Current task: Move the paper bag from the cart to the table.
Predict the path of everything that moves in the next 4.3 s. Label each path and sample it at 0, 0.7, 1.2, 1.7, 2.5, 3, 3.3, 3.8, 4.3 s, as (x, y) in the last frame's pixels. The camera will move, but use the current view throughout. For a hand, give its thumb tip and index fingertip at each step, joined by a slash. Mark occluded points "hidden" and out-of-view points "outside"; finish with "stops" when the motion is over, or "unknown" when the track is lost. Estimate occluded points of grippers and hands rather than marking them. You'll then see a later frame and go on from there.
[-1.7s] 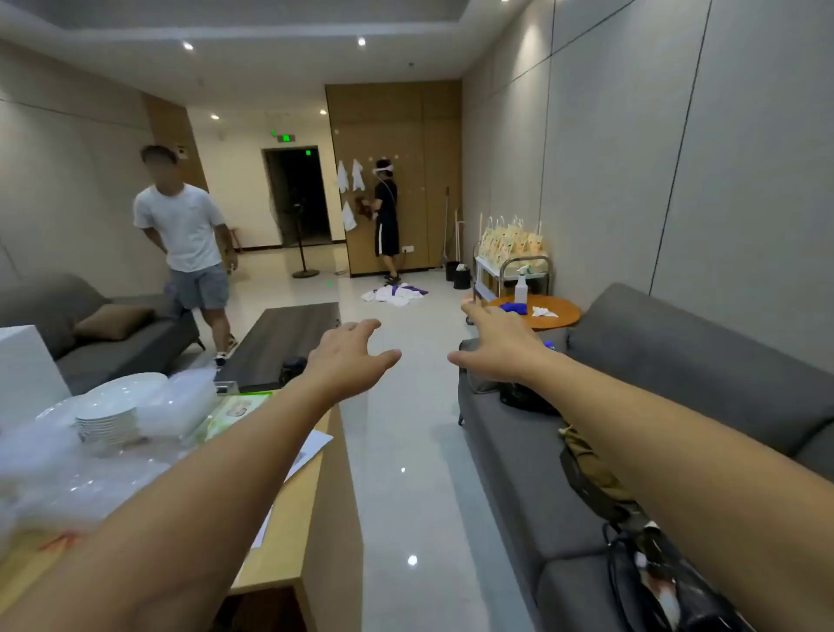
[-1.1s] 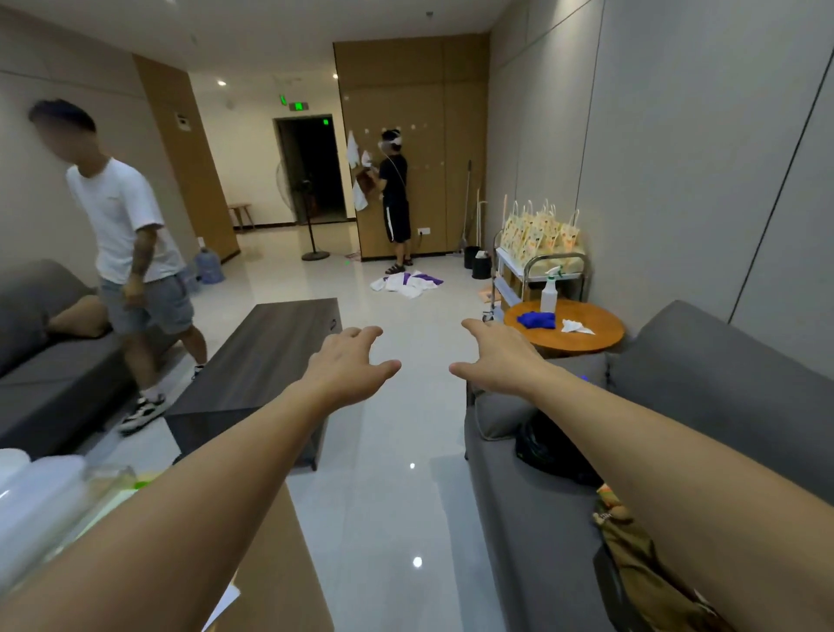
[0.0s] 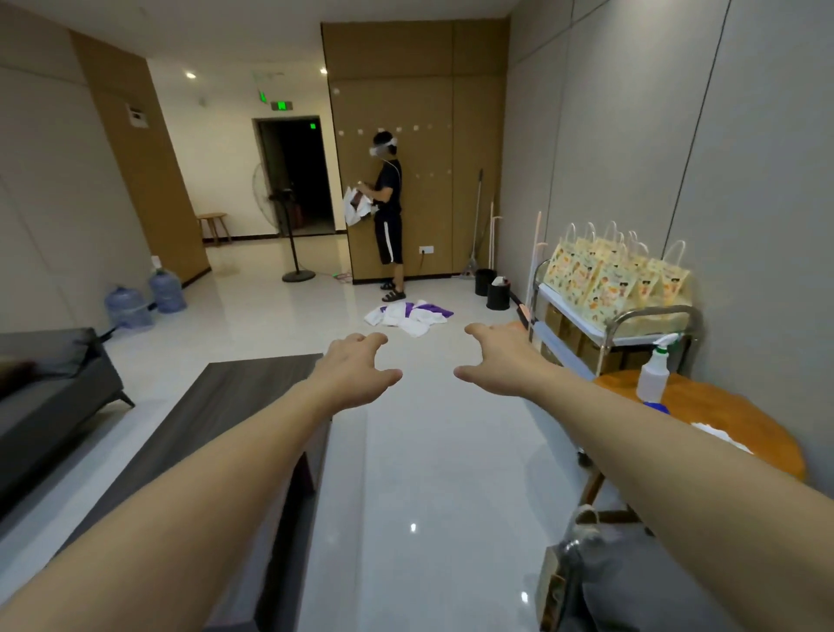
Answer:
left hand: (399, 367)/(383, 335) (419, 259)/(415, 247) (448, 225)/(448, 216) (455, 217)/(458, 211) (510, 217)/(518, 212) (520, 223)/(528, 222) (527, 227)/(536, 225) (546, 228)/(554, 226) (545, 230)/(556, 230)
right hand: (453, 367)/(467, 328) (445, 264)/(454, 247) (467, 233)/(479, 226) (475, 217)/(485, 211) (519, 222)/(533, 217) (526, 234)/(541, 235) (532, 233)/(546, 232) (559, 230)/(571, 227) (555, 219)/(554, 221)

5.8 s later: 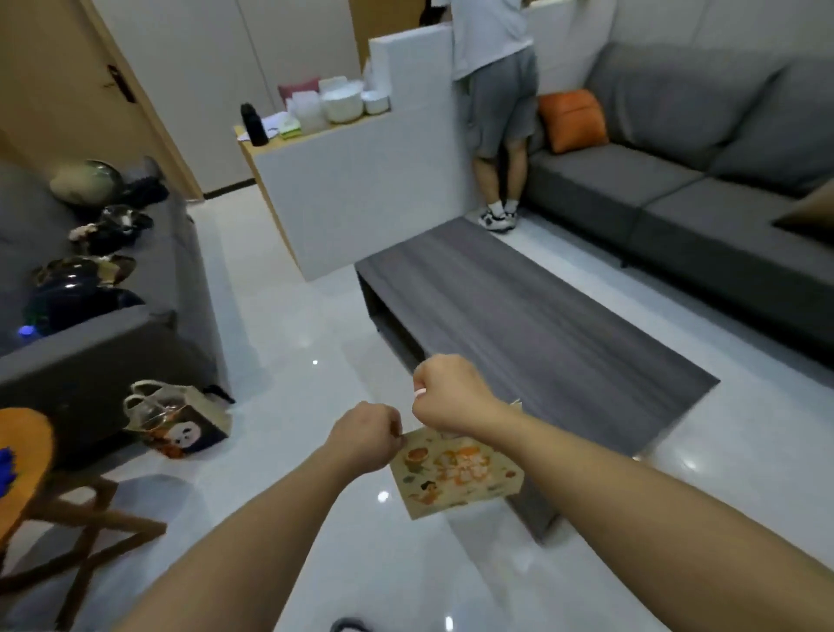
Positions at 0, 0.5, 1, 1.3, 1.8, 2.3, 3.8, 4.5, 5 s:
yellow cartoon paper bag: (457, 469) (575, 426) (582, 370) (606, 335) (665, 301) (668, 319) stops
left hand: (405, 435)/(395, 439) (548, 373)/(539, 370) (573, 323)/(569, 325) (583, 293)/(593, 281) (612, 279)/(617, 271) (605, 293)/(607, 290) (360, 626)/outside unknown
right hand: (432, 398)/(427, 404) (597, 351)/(590, 353) (632, 309)/(625, 308) (657, 285)/(652, 279) (688, 271)/(685, 271) (680, 296)/(696, 290) outside unknown

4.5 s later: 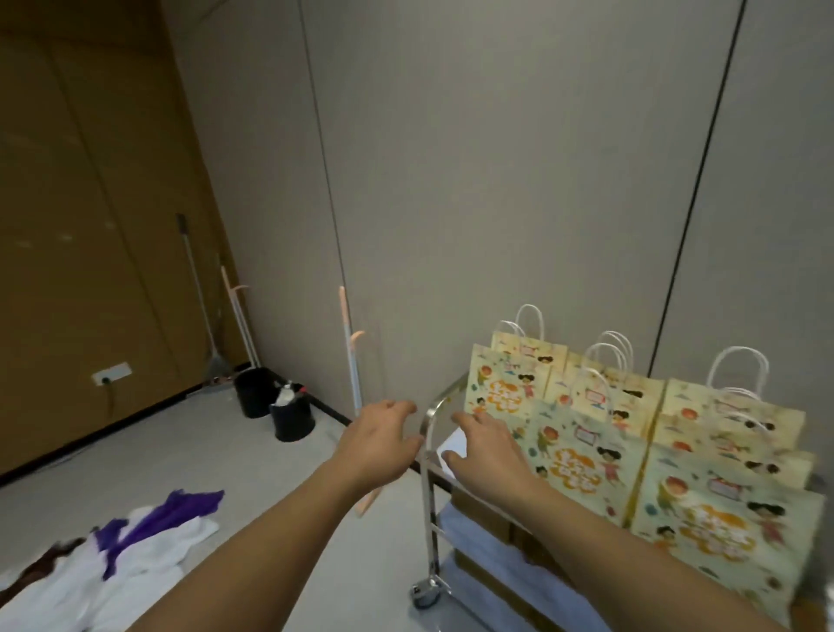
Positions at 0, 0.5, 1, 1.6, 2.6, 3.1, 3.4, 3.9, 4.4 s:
yellow cartoon paper bag: (506, 390) (506, 390) (506, 390) (496, 375) (510, 414) outside hidden hidden hidden
left hand: (423, 430)/(415, 401) (464, 347)/(465, 329) (477, 318)/(478, 306) (494, 310)/(504, 300) (488, 285)/(491, 289) unknown
right hand: (446, 447)/(454, 416) (480, 350)/(499, 334) (495, 320)/(510, 311) (498, 307)/(495, 296) (501, 208)/(485, 230) unknown

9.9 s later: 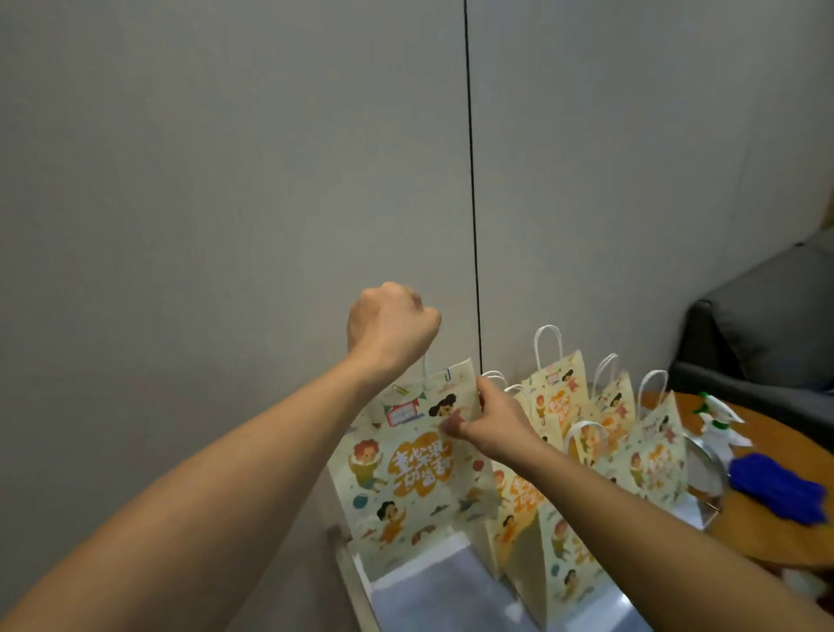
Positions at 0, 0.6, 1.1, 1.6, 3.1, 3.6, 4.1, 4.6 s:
yellow cartoon paper bag: (417, 465) (691, 487) outside hidden hidden hidden hidden hidden
left hand: (419, 312)/(410, 332) outside/(818, 277) unknown
right hand: (441, 418)/(454, 391) (811, 462)/(827, 432) unknown

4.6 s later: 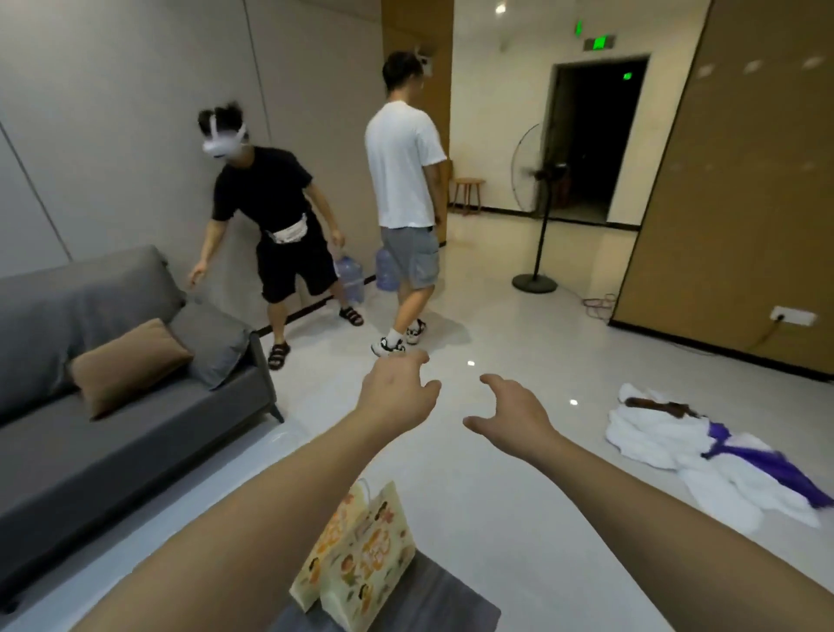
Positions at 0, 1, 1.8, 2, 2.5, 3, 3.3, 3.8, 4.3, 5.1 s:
yellow cartoon paper bag: hidden hidden hidden hidden hidden hidden hidden outside (583, 620) (443, 588)

